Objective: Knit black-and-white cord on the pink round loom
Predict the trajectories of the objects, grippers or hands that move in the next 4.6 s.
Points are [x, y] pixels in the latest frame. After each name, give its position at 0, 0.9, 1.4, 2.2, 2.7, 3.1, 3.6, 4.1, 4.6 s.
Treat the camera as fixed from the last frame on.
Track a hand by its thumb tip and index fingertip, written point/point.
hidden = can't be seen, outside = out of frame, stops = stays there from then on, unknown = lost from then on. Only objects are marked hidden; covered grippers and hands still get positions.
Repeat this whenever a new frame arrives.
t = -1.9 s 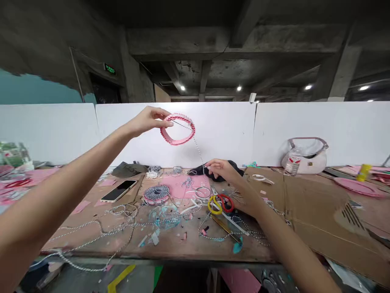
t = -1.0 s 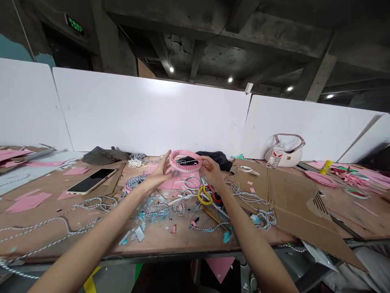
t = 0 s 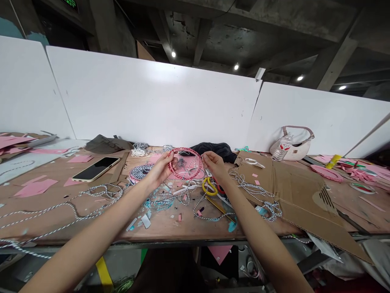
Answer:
pink round loom: [185, 164] [186, 164] [186, 164] [180, 155] stops
black-and-white cord: [204, 166] [204, 167] [205, 167] [185, 176] stops
left hand: [177, 154]/[173, 156] [176, 154]/[177, 156] [176, 154]/[177, 156] [165, 147]/[171, 148] [167, 148]/[173, 149] [164, 148]/[169, 148] [166, 151]/[167, 151] [168, 152]/[165, 155] [170, 154]/[168, 155]
right hand: [204, 156]/[201, 157] [204, 156]/[202, 157] [204, 156]/[202, 157] [187, 173]/[187, 172] [183, 174]/[183, 175] [184, 172]/[184, 171] stops

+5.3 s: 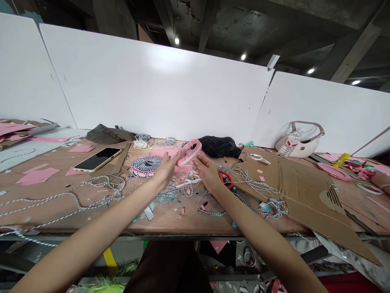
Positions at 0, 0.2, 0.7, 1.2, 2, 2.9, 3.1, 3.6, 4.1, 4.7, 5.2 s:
pink round loom: [190, 152] [193, 153] [182, 150] [182, 151] [186, 152] [191, 157] stops

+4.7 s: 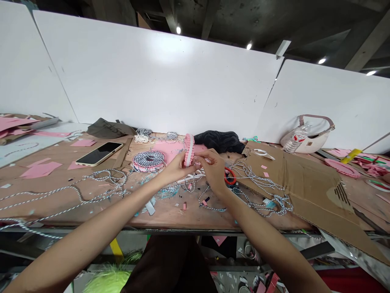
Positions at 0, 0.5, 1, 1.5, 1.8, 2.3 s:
black-and-white cord: [196, 171] [196, 169] [193, 169] [189, 170] [178, 146] [188, 166]
left hand: [202, 169]/[201, 163] [195, 167]/[199, 163] [194, 156]/[194, 154] [191, 151]/[187, 153] [171, 135]/[167, 139] [180, 141]/[177, 144]
right hand: [197, 157]/[195, 156] [194, 158]/[194, 155] [197, 154]/[199, 153] [197, 153]/[196, 153] [201, 152]/[204, 149] [203, 151]/[205, 141]

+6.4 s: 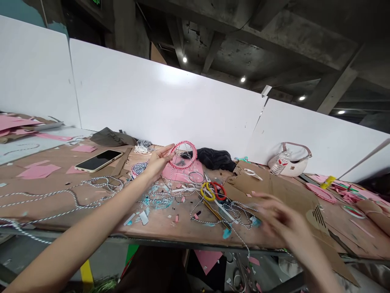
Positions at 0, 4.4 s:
pink round loom: [183, 155] [180, 162]
black-and-white cord: [235, 228] [215, 240]
right hand: [240, 200]/[240, 204] [246, 221]/[246, 221]

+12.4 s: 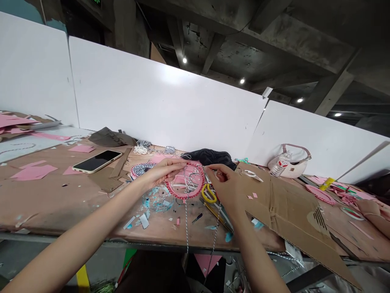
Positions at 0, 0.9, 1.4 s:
black-and-white cord: [201, 232] [214, 234] [215, 234]

